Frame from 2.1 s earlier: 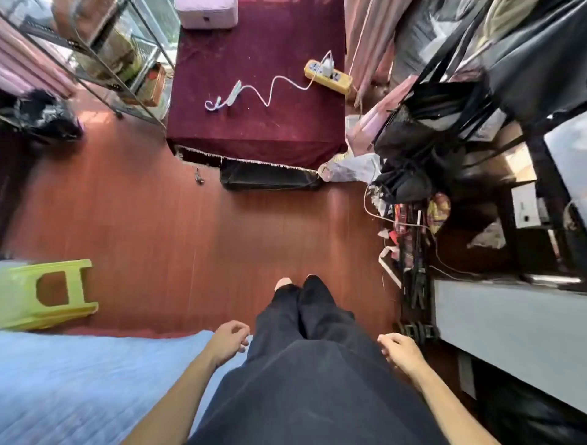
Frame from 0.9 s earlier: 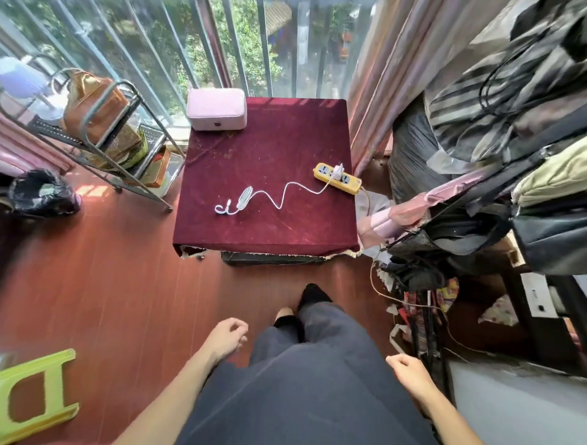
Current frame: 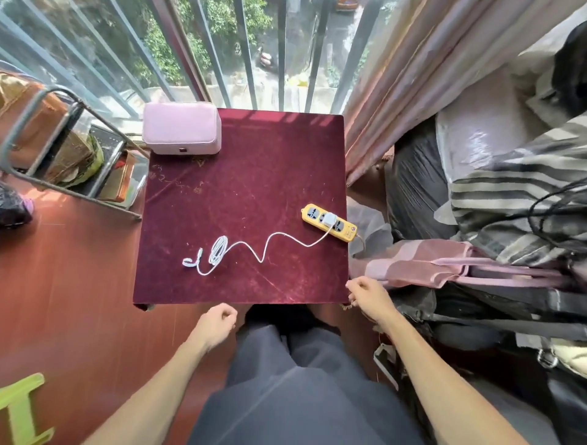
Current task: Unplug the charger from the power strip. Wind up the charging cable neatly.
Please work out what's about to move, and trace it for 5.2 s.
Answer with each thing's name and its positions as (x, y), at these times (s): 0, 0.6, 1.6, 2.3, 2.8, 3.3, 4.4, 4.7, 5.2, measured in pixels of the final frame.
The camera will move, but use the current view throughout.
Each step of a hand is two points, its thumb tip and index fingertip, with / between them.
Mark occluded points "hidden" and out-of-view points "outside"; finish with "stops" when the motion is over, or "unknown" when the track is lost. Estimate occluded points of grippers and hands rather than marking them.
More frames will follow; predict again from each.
white charger plug: (329, 220) (329, 220) hidden hidden (329, 221) (323, 254) (295, 288) (293, 291) (275, 299)
white charging cable: (229, 248) (229, 248) (229, 248) (229, 248) (224, 248) (219, 259) (218, 277) (221, 275) (216, 275)
left hand: (232, 320)/(236, 325) (314, 224)/(314, 200) (313, 222)/(317, 203) (311, 222)/(317, 202) (309, 224)/(307, 205) (306, 242)/(315, 253) (290, 278)/(292, 260) (290, 282)/(292, 264) (275, 288)/(278, 270)
right hand: (349, 287)/(346, 295) (327, 198)/(333, 214) (318, 225)/(323, 210) (316, 223)/(332, 216) (325, 227)/(340, 226) (303, 264)/(317, 247) (305, 288)/(311, 302) (303, 289)/(311, 300) (293, 293)/(290, 307)

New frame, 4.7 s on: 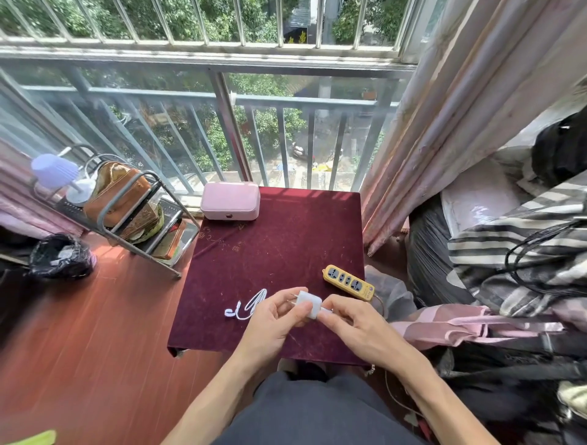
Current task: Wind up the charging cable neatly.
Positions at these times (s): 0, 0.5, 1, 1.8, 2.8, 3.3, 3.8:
white charger plug: (309, 304) (294, 311) (206, 318) hidden hidden hidden (204, 347)
white charging cable: (254, 303) (252, 303) (247, 300) (254, 306) (280, 316) (308, 241) (276, 284)
left hand: (308, 306)/(310, 294) (296, 312)/(299, 301) (220, 321)/(212, 320) (229, 311)/(225, 314) (340, 252)/(355, 277) (348, 276)/(372, 292) (343, 162)/(371, 170)
right hand: (318, 312)/(324, 325) (310, 318)/(307, 330) (306, 303)/(300, 304) (300, 308)/(298, 301) (330, 293)/(328, 264) (314, 216)/(300, 212) (294, 230)/(289, 239)

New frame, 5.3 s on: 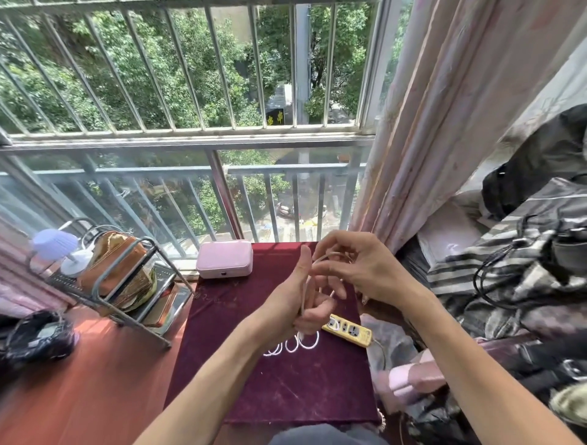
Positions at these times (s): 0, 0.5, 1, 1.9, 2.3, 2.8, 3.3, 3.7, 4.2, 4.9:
white charging cable: (301, 338) (311, 336) (281, 336) (295, 329) (296, 336) (311, 332) (346, 286) (346, 326) (297, 279) (292, 311)
left hand: (308, 248)/(348, 299) (317, 253)/(327, 283) (339, 241)/(338, 283) (318, 238)/(330, 227) (317, 263)/(325, 255) (342, 273)/(356, 303) (372, 274)/(385, 309) (351, 254)/(384, 236) (316, 251)/(310, 216) (304, 259)/(315, 249)
right hand: (311, 270)/(316, 262) (323, 248)/(317, 247) (327, 251)/(318, 250) (306, 300)/(296, 296) (311, 319)/(305, 317) (333, 281)/(332, 274) (377, 202)/(371, 202) (326, 246)/(319, 260) (304, 301)/(297, 307) (294, 324)/(321, 332)

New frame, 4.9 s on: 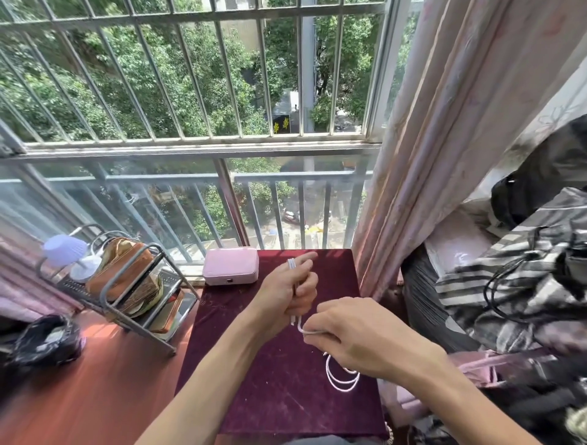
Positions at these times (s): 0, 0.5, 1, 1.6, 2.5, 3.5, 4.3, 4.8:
white charging cable: (299, 323) (337, 348) (340, 352) (347, 359) (314, 298) (324, 313) (314, 314) (293, 298)
left hand: (311, 270)/(322, 260) (334, 277)/(329, 332) (339, 286)/(353, 314) (335, 277)/(355, 274) (339, 289)/(348, 281) (333, 277)/(345, 321) (314, 248)/(329, 252) (307, 273)/(318, 264)
right hand: (302, 336)/(328, 345) (315, 313)/(324, 293) (334, 280)/(334, 275) (326, 286)/(313, 288) (315, 333)/(319, 331) (325, 278)/(324, 280) (308, 293)/(313, 318) (300, 327)/(311, 332)

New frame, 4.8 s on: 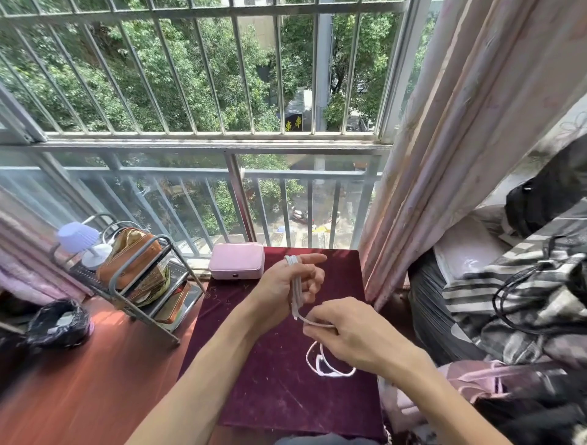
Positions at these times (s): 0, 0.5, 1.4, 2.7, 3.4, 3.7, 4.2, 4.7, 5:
white charging cable: (297, 295) (312, 305) (315, 301) (321, 322) (302, 299) (294, 303) (298, 332) (320, 326) (311, 304)
left hand: (312, 271)/(324, 262) (338, 281)/(329, 327) (336, 278)/(332, 302) (325, 283)/(337, 337) (307, 271)/(305, 305) (298, 269)/(300, 291) (314, 299)/(316, 324) (326, 286)/(329, 342) (309, 272)/(289, 298)
right hand: (303, 325)/(313, 331) (312, 307)/(323, 300) (339, 267)/(323, 275) (321, 295)/(332, 295) (321, 314)/(311, 317) (311, 340)/(319, 346) (301, 350)/(309, 343) (321, 297)/(325, 299) (333, 301)/(321, 280)

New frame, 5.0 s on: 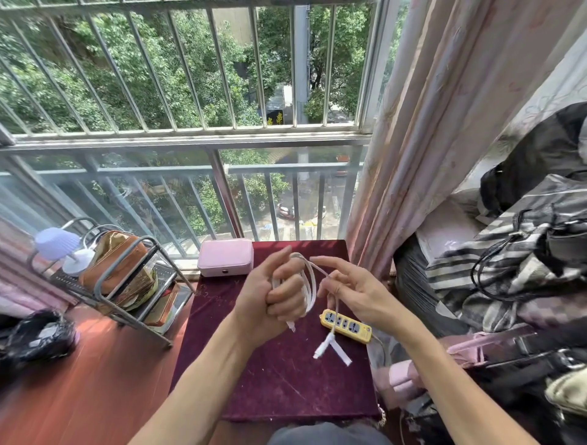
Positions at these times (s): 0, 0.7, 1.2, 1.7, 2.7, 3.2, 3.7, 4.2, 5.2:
white charging cable: (303, 286) (298, 284) (303, 283) (301, 280) (289, 266) (309, 266) (320, 274) (314, 284) (318, 298)
left hand: (298, 254)/(281, 280) (265, 242)/(268, 262) (271, 245)/(290, 267) (268, 246)/(290, 266) (302, 246)/(329, 258) (282, 237)/(327, 236) (290, 264)/(318, 286) (329, 285)/(320, 295) (315, 268)/(305, 298)
right hand: (323, 283)/(310, 264) (321, 303)/(314, 296) (323, 288)/(316, 280) (318, 299)/(312, 286) (311, 274)/(304, 263) (318, 282)/(313, 259) (340, 277)/(330, 268) (328, 282)/(317, 279) (320, 266)/(317, 264)

